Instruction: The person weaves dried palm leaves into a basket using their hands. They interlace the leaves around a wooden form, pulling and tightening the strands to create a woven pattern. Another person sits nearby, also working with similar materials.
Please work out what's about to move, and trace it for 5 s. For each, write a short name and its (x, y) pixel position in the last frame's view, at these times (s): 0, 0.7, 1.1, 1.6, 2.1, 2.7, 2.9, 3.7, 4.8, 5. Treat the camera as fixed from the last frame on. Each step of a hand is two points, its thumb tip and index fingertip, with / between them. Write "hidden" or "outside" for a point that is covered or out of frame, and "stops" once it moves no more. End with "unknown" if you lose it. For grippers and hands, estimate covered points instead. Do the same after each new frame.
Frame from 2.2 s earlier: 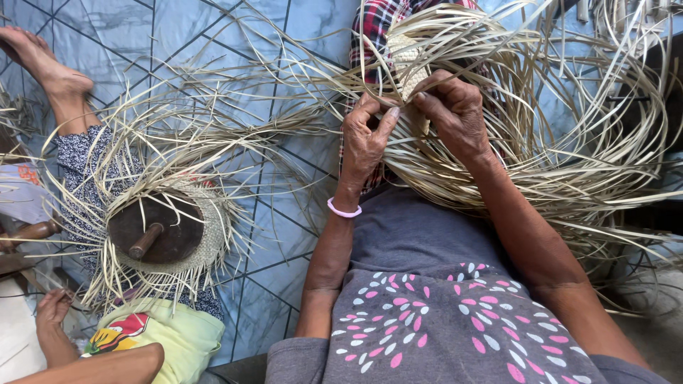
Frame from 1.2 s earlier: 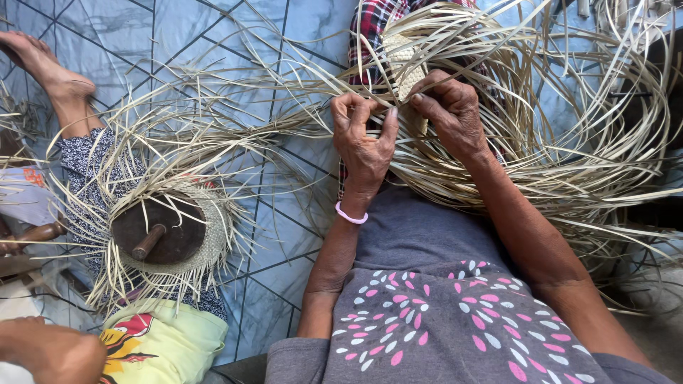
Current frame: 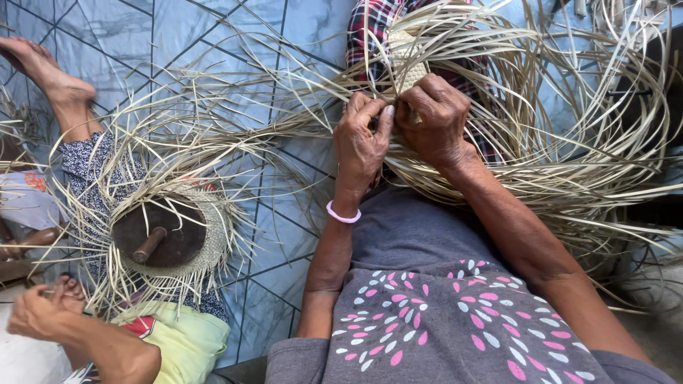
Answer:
right hand: (400, 95)/(405, 104) (407, 96)/(410, 105) (404, 98)/(406, 103) (408, 109)/(405, 108) (416, 124)/(401, 110) (413, 126)/(397, 108) (412, 125)/(395, 106) (382, 95)/(380, 92) (424, 135)/(424, 135) (440, 121)/(436, 126)

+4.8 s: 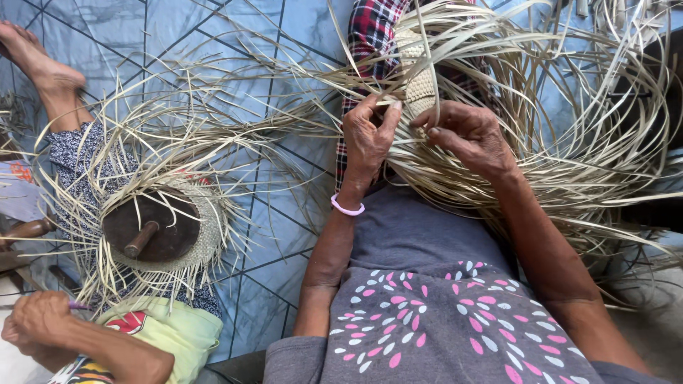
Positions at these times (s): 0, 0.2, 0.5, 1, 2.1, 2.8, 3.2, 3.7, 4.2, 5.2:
partly woven palm-leaf basket with long loose strands: (420, 85) (423, 85) (417, 85) (406, 86) (406, 84) (415, 85) (409, 81) (405, 81) (405, 81) (411, 71)
left hand: (396, 101)/(400, 109) (405, 100)/(400, 110) (396, 102)/(381, 122) (381, 98)/(364, 123) (349, 148)/(361, 143) (398, 112)/(397, 91) (402, 111)/(398, 86) (360, 126)/(379, 109) (384, 105)/(381, 106) (402, 114)/(398, 101)
right hand: (426, 134)/(427, 135) (443, 121)/(439, 126) (641, 55)/(623, 63) unknown

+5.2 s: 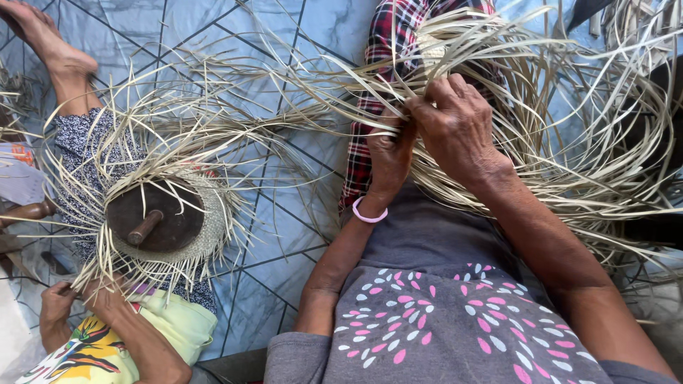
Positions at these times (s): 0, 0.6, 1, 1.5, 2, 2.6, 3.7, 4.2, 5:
partly woven palm-leaf basket with long loose strands: (432, 75) (434, 77) (436, 74) (444, 81) (455, 91) (441, 78) (451, 90) (447, 93) (437, 80)
left hand: (419, 117)/(415, 103) (424, 127)/(423, 114) (428, 136)/(426, 127) (424, 139)/(429, 135) (445, 126)/(442, 114) (429, 125)/(431, 118) (396, 139)/(406, 159) (428, 120)/(424, 108) (430, 124)/(431, 121)
right hand: (412, 103)/(411, 109) (397, 138)/(399, 107) (365, 156)/(405, 124) (352, 138)/(350, 131) (393, 81)/(410, 86) (415, 113)/(437, 118) (375, 171)/(366, 169) (293, 378)/(280, 367) (398, 142)/(425, 116)

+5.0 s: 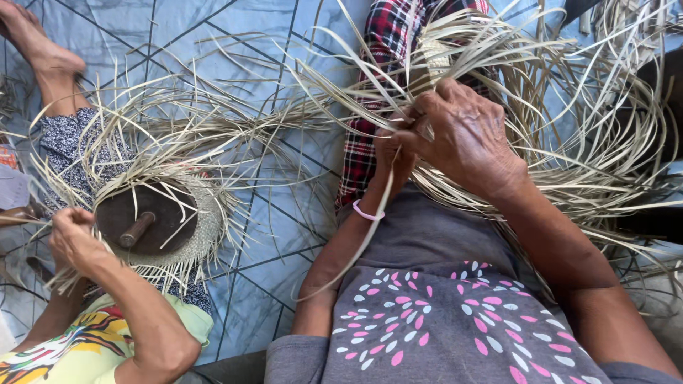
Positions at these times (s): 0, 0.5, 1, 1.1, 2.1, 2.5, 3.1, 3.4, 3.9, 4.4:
partly woven palm-leaf basket with long loose strands: (433, 77) (439, 101) (436, 99) (431, 99) (438, 93) stops
left hand: (427, 122)/(427, 119) (437, 130)/(432, 131) (421, 111)/(419, 112) (418, 113)/(416, 114) (406, 115)/(408, 113) (387, 134)/(381, 120) (394, 126)/(392, 131) (398, 129)/(395, 137) (403, 128)/(400, 138) (404, 132)/(401, 142)
right hand: (395, 140)/(422, 113) (367, 62)/(378, 63) (400, 84)/(435, 60) (394, 113)/(433, 77) (411, 170)/(446, 128) (411, 158)/(442, 135) (412, 159)/(443, 138) (413, 164)/(444, 137) (442, 140)/(444, 127) (463, 132)/(468, 105)

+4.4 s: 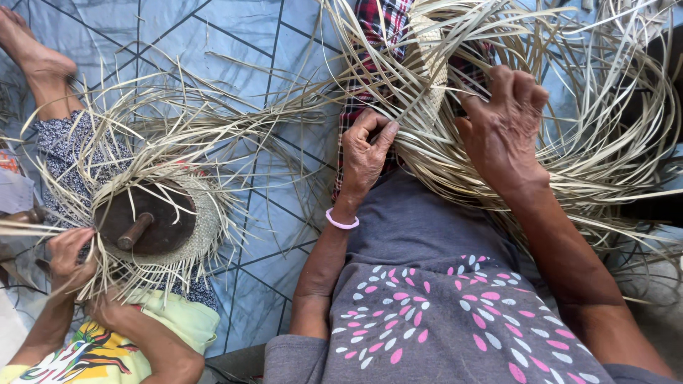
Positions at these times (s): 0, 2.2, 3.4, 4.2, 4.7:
left hand: (396, 123)/(393, 134) (405, 120)/(399, 130) (406, 120)/(411, 120) (418, 119)/(419, 119) (419, 119)/(421, 124)
right hand: (459, 120)/(463, 92) (578, 112)/(568, 93) (416, 120)/(417, 117) (410, 111)/(422, 109) (468, 114)/(462, 112)

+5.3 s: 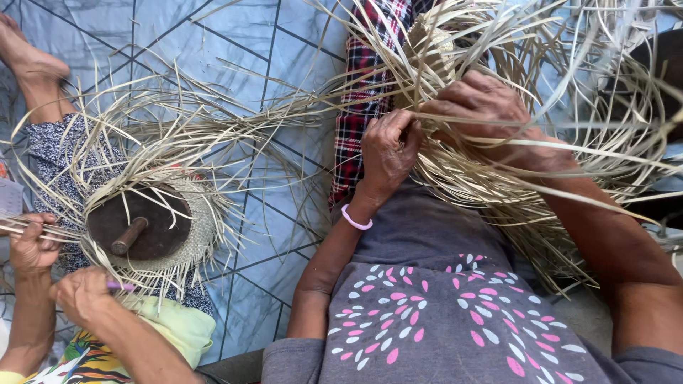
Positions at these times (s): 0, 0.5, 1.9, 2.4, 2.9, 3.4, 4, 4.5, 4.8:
left hand: (417, 120)/(416, 125) (415, 120)/(418, 129) (414, 118)/(419, 123) (414, 118)/(419, 121) (412, 112)/(415, 102) (412, 109)/(418, 118) (413, 108)/(417, 107) (415, 120)/(414, 101) (409, 116)/(416, 116)
right hand: (429, 120)/(421, 108) (428, 137)/(431, 137) (449, 135)/(419, 110) (442, 124)/(445, 130) (429, 98)/(423, 92) (429, 107)/(429, 115) (421, 119)/(435, 109) (419, 99)/(416, 100) (426, 114)/(433, 120)

